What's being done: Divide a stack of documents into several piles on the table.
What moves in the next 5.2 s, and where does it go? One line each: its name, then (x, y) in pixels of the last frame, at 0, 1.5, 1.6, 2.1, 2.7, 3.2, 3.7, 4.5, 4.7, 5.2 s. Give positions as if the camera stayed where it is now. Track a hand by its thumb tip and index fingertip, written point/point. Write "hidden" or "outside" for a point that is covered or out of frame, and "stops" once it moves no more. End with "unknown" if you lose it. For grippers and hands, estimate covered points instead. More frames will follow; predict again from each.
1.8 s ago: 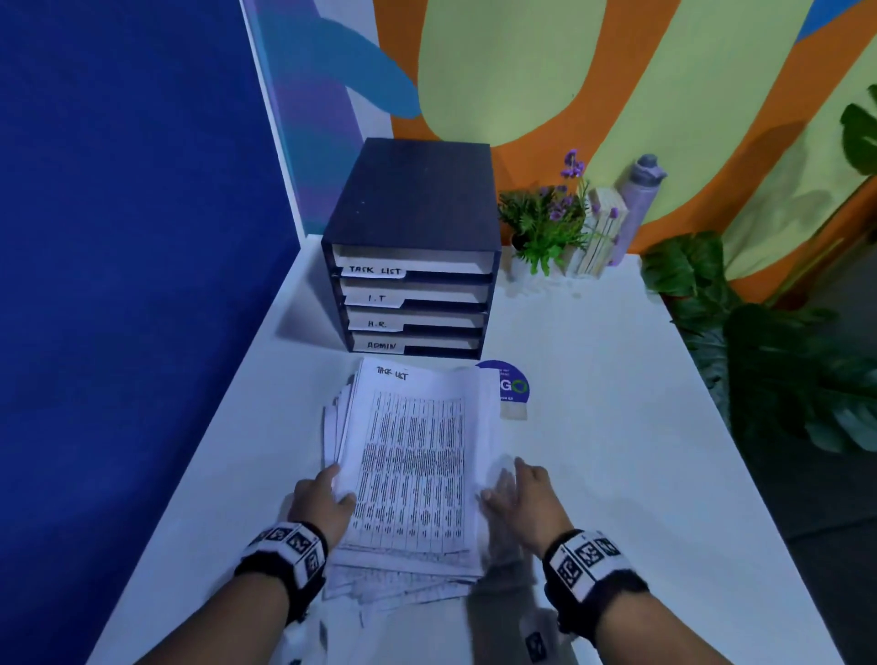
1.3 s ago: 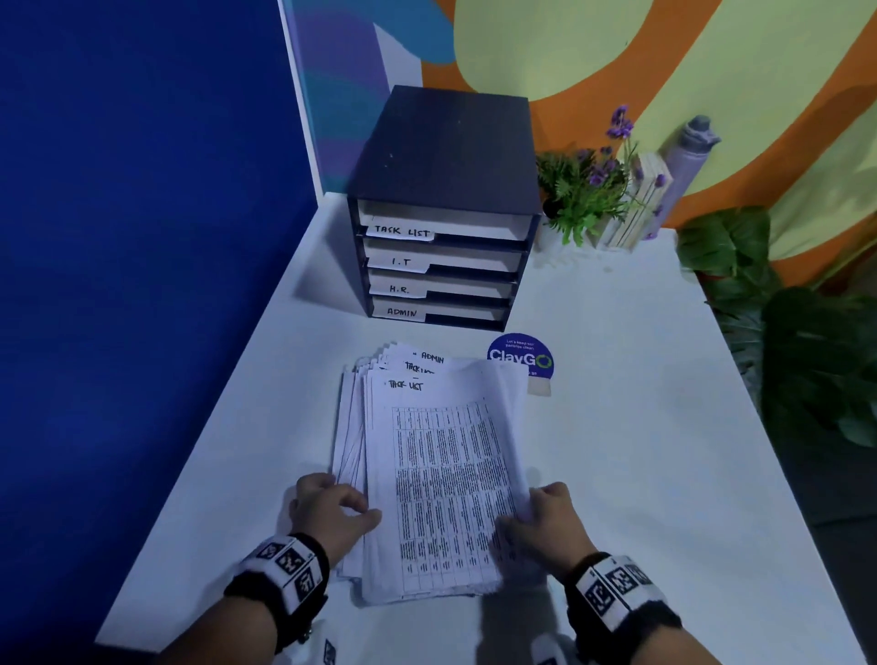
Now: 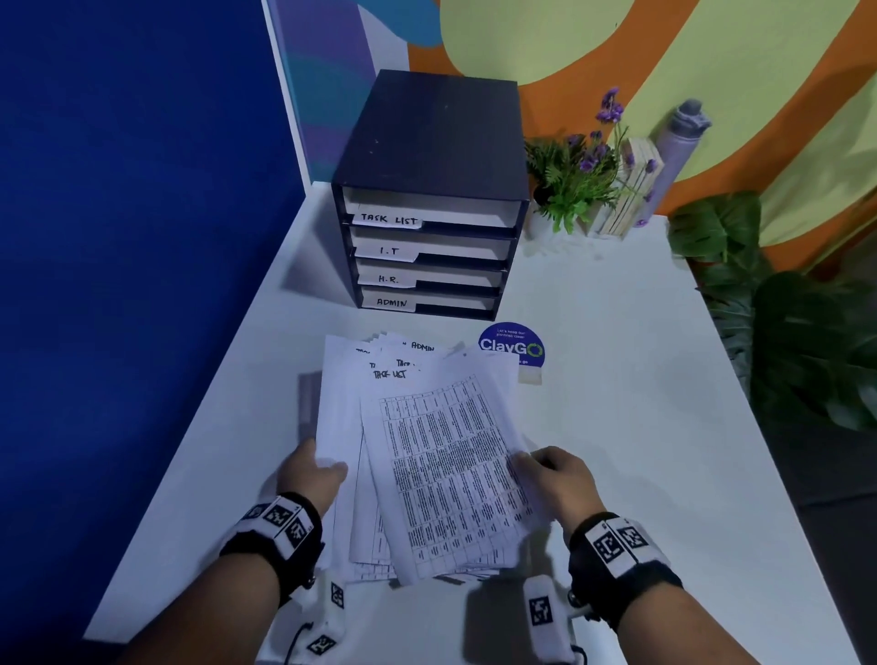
stack of mixed documents: (391, 463) (394, 474) (395, 475) (401, 472) (406, 463) (435, 486) (428, 462) stops
Task List sheets: (449, 463) (472, 411) (477, 409) (481, 434) (451, 431) (467, 347) (541, 354) (643, 362) (669, 345) (686, 327)
left hand: (342, 465)/(332, 456) (395, 438)/(391, 429) (393, 439)/(392, 425) (371, 439)/(346, 396) (392, 437)/(349, 376) (399, 354)/(387, 307) (430, 392)/(419, 345) (427, 456)/(426, 388) stops
right hand: (516, 454)/(525, 471) (534, 455)/(533, 450) (535, 457)/(534, 450) (556, 455)/(547, 453) (520, 449)/(517, 443) (524, 398)/(540, 366) (601, 406)/(611, 375) (605, 432)/(592, 397) (631, 409)/(619, 378) (663, 401)/(647, 361)

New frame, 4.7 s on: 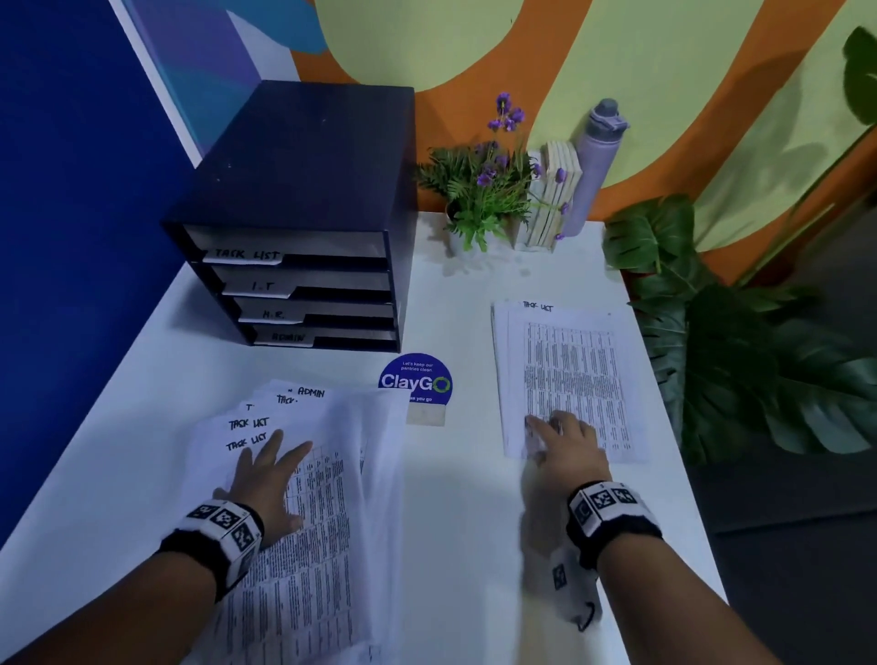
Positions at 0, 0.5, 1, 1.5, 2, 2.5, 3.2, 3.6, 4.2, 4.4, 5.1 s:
stack of mixed documents: (302, 521) (302, 521) (287, 531) (264, 547) (255, 551) (254, 545) (245, 543) (256, 534) (245, 543) (243, 543) (253, 536)
Task List sheets: (570, 381) (592, 359) (579, 364) stops
I.T. sheets with paragraph text: hidden hidden hidden hidden hidden hidden (323, 484) (322, 444) (254, 543) (263, 558) (282, 574)
left hand: (301, 520)/(309, 440) (300, 518)/(307, 440) (238, 507)/(205, 455) (193, 515)/(168, 457) (189, 519)/(189, 492) (207, 505)/(200, 475) (197, 498)/(181, 467) (193, 500)/(169, 453) (215, 536)/(221, 500) (216, 532)/(220, 505) (194, 510)/(180, 491)
right hand: (539, 452)/(529, 415) (577, 439)/(562, 393) (413, 482)/(421, 463) (336, 567)/(356, 526) (342, 521)/(335, 519) (309, 512)/(319, 480) (385, 459)/(386, 478) (417, 449)/(410, 453) (361, 519)/(365, 506) (356, 525)/(371, 529) (375, 537)/(388, 537)

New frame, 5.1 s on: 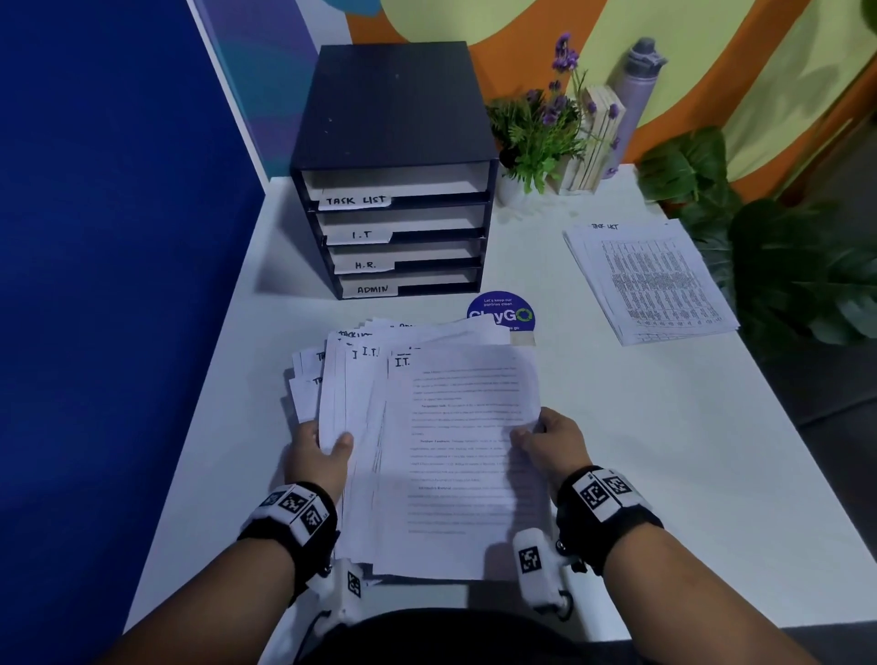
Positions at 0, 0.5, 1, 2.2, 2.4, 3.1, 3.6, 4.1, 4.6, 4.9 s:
stack of mixed documents: (391, 455) (390, 455) (412, 448) (412, 448) (412, 448) (412, 448) (408, 448) (411, 449) (405, 451) (397, 455)
I.T. sheets with paragraph text: (456, 459) (457, 465) (465, 409) (584, 307) (565, 304) (550, 276) (544, 280) stops
I.T. sheets with mostly blank top page: hidden hidden hidden (437, 433) (437, 433) (437, 433) (434, 431) (461, 431) (466, 432) (468, 422)
left hand: (345, 432)/(323, 421) (371, 447)/(367, 446) (397, 401)/(372, 384) (422, 456)/(417, 393) (417, 458)/(413, 397) (414, 454)/(400, 396) (383, 454)/(364, 415) (369, 463)/(332, 425) (374, 452)/(345, 394) (362, 455)/(346, 397)
right hand: (512, 434)/(518, 436) (516, 434)/(530, 443) (528, 380)/(529, 367) (648, 364)/(654, 345) (622, 345)/(637, 319) (549, 348)/(547, 330) (511, 434)/(514, 427) (545, 454)/(545, 453) (554, 433)/(543, 425) (547, 435)/(542, 428)

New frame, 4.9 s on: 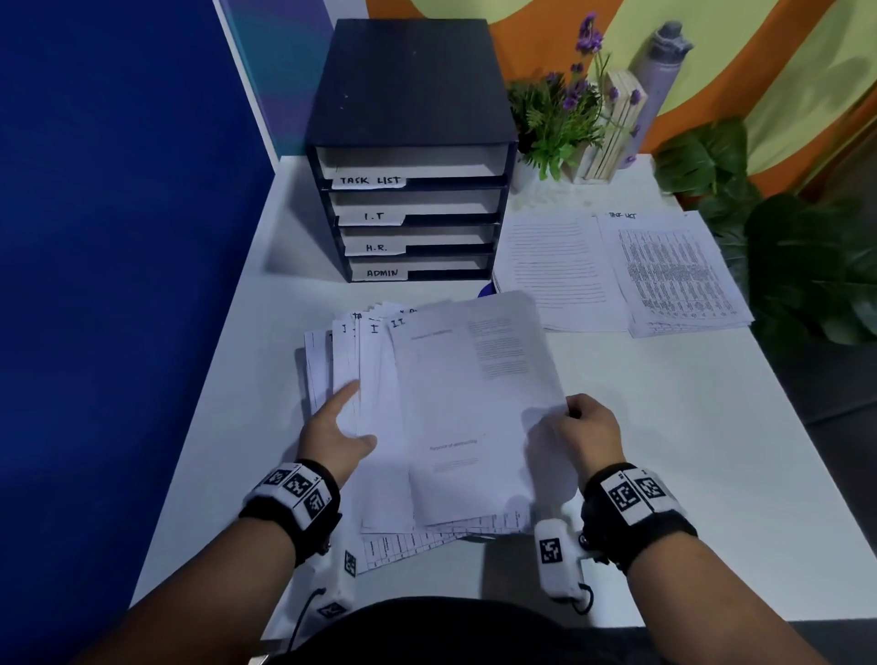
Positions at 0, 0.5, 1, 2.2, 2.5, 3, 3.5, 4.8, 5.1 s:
stack of mixed documents: (404, 439) (410, 434) (409, 438) (426, 428) (426, 428) (426, 427) (414, 434) (405, 437) (396, 436)
I.T. sheets with mostly blank top page: (477, 409) (467, 410) (472, 393) (597, 263) (560, 272) (558, 266) stops
Admin sheets with tables: hidden hidden hidden hidden hidden hidden hidden (497, 284) (449, 365)
I.T. sheets with bulleted text: hidden hidden hidden (431, 417) (431, 417) (426, 418) (422, 425) (400, 424) (333, 369)
left hand: (370, 437)/(355, 379) (370, 410)/(363, 420) (363, 413)/(345, 388) (423, 418)/(393, 364) (421, 419)/(389, 367) (367, 432)/(306, 380) (360, 428)/(331, 402) (351, 421)/(302, 374) (354, 368)/(383, 377)
right hand: (556, 425)/(551, 418) (552, 420)/(546, 417) (563, 415)/(563, 411) (655, 318)/(654, 316) (620, 316)/(631, 273) (562, 349)/(552, 330) (501, 422)/(479, 404) (602, 275)/(590, 270) (530, 373)/(528, 372)

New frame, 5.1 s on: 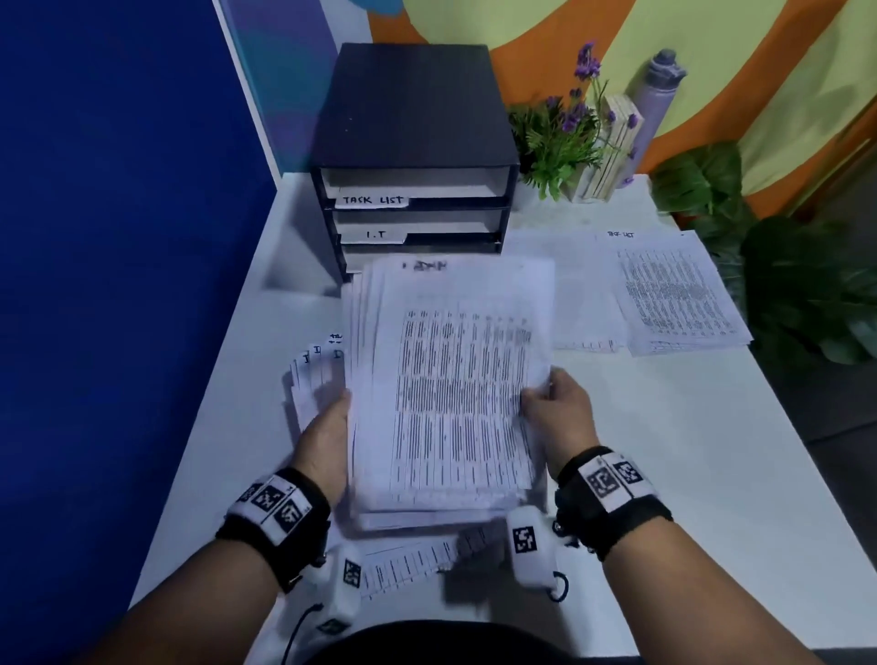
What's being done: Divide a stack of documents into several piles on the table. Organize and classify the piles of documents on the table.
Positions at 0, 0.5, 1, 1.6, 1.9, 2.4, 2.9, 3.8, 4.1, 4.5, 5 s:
stack of mixed documents: (391, 466) (391, 466) (391, 466) (391, 466) (391, 466) (391, 466) (406, 460) (387, 476) (378, 481) stops
Admin sheets with tables: (452, 387) (453, 417) (471, 418) (652, 460) (710, 462) (782, 442) (790, 444) (790, 444) (790, 444) hidden hidden
Admin sheets with tables: hidden (507, 377) (507, 377) (507, 377) (507, 377) (507, 377) (498, 367) (527, 394) (651, 406) (700, 443) (745, 451)
I.T. sheets with bulleted text: (329, 384) (329, 384) (329, 384) (329, 384) (329, 384) (329, 384) (404, 446) (388, 466) (382, 467) (375, 467) (374, 465)
left hand: (356, 387)/(385, 396) (369, 431)/(347, 429) (381, 414)/(375, 406) (452, 467)/(442, 401) (449, 471)/(441, 404) (444, 463)/(432, 404) (374, 464)/(299, 426) (307, 460)/(286, 410) (309, 462)/(286, 416) (317, 442)/(285, 421) (304, 462)/(269, 424)
right hand: (532, 392)/(530, 391) (514, 422)/(526, 435) (509, 430)/(507, 419) (706, 462)/(708, 462) (674, 451)/(688, 410) (674, 463)/(669, 425) (513, 416)/(517, 410) (590, 394)/(583, 374) (747, 416)/(733, 403) (757, 434)/(781, 389) (624, 430)/(631, 411)

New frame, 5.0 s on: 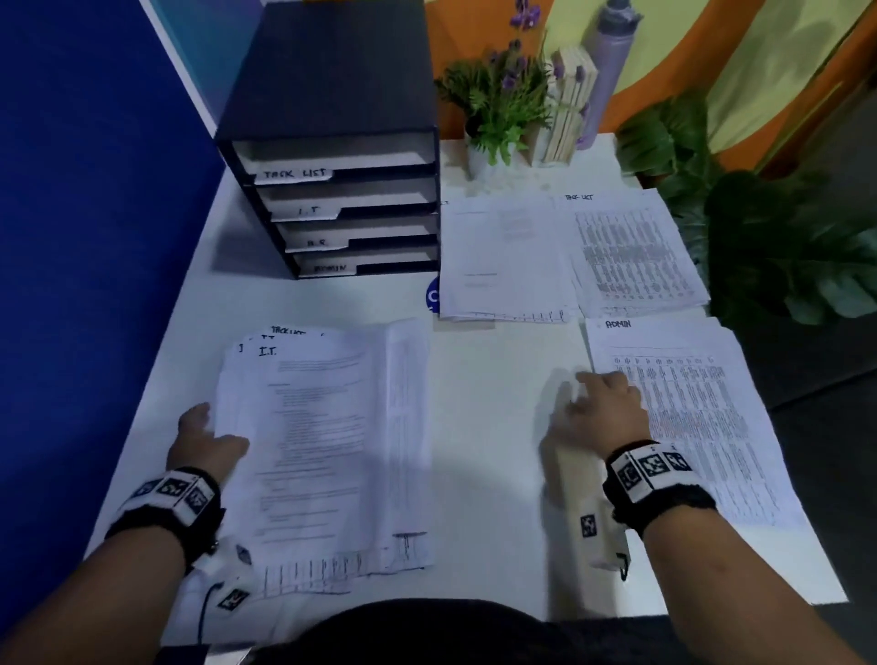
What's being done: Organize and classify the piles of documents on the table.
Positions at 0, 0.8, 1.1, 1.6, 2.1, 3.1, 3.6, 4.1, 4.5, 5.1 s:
stack of mixed documents: (322, 459) (290, 481) (291, 482) (299, 454) (299, 454) (299, 454) (299, 454) (299, 454) (299, 454) (292, 484)
I.T. sheets with bulleted text: (315, 446) (346, 429) (349, 446) (354, 420) (494, 416) (473, 292) (547, 265) (507, 256) stops
left hand: (243, 446)/(208, 410) (227, 453)/(193, 419) (277, 437)/(269, 423) (277, 448)/(273, 415) (301, 460)/(292, 401) (413, 312)/(409, 294) (480, 302)/(493, 282) (452, 313)/(459, 276) (349, 359)/(352, 327) (259, 488)/(211, 428)
right hand: (563, 402)/(575, 382) (414, 428)/(415, 427) (420, 431)/(421, 420) (426, 411)/(425, 405) (567, 414)/(562, 408) (558, 334)/(565, 308) (618, 314)/(613, 299) (577, 316)/(569, 285) (473, 370)/(456, 363) (394, 436)/(405, 416)

